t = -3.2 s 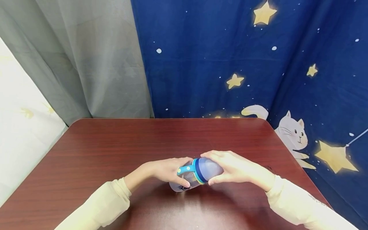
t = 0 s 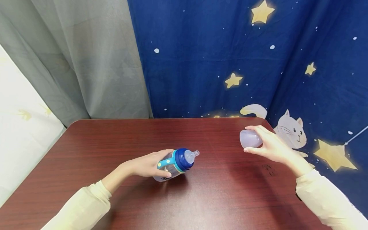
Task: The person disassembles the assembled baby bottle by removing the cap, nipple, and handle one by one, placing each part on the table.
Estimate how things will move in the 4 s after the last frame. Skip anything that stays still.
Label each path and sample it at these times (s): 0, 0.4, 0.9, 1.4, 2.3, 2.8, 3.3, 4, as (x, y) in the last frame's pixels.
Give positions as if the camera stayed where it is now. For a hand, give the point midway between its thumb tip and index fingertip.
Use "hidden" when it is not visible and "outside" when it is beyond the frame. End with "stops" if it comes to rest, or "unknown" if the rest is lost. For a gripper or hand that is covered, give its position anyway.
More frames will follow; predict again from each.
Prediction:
translucent dome bottle cap: (250, 139) (247, 142) (247, 144) (246, 149) (245, 152) (245, 153) (246, 154) (246, 157)
right hand: (243, 140) (241, 143) (243, 145) (241, 149) (241, 152) (241, 153) (241, 155) (241, 157)

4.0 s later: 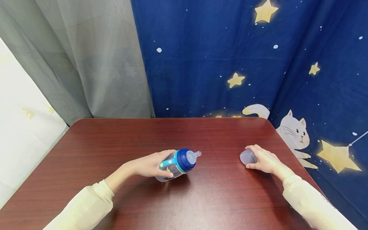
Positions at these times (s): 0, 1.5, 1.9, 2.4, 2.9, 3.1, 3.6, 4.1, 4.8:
nipple with dark blue screw collar: (188, 158) (188, 158) (189, 158) (189, 157) (191, 155) (192, 155) (193, 155) (195, 156) (197, 157)
right hand: (243, 158) (241, 154) (240, 148) (237, 137) (218, 140) (211, 141) (199, 149) (194, 156) (193, 158)

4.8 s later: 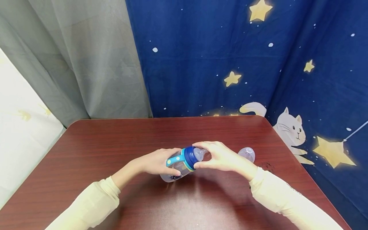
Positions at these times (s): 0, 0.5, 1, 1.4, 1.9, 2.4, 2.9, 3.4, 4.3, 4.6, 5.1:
clear baby bottle with teal handles: (177, 166) (180, 167) (179, 168) (180, 168) (180, 169) (182, 170) (182, 168) (181, 173) (180, 170) stops
nipple with dark blue screw collar: (194, 156) (197, 157) (197, 159) (198, 158) (198, 160) (200, 162) (202, 161) (201, 166) (200, 162) stops
left hand: (179, 162) (181, 163) (181, 164) (183, 164) (183, 165) (184, 166) (185, 166) (184, 170) (183, 166) stops
right hand: (190, 156) (192, 158) (191, 159) (193, 159) (193, 162) (195, 163) (195, 163) (194, 169) (195, 162) stops

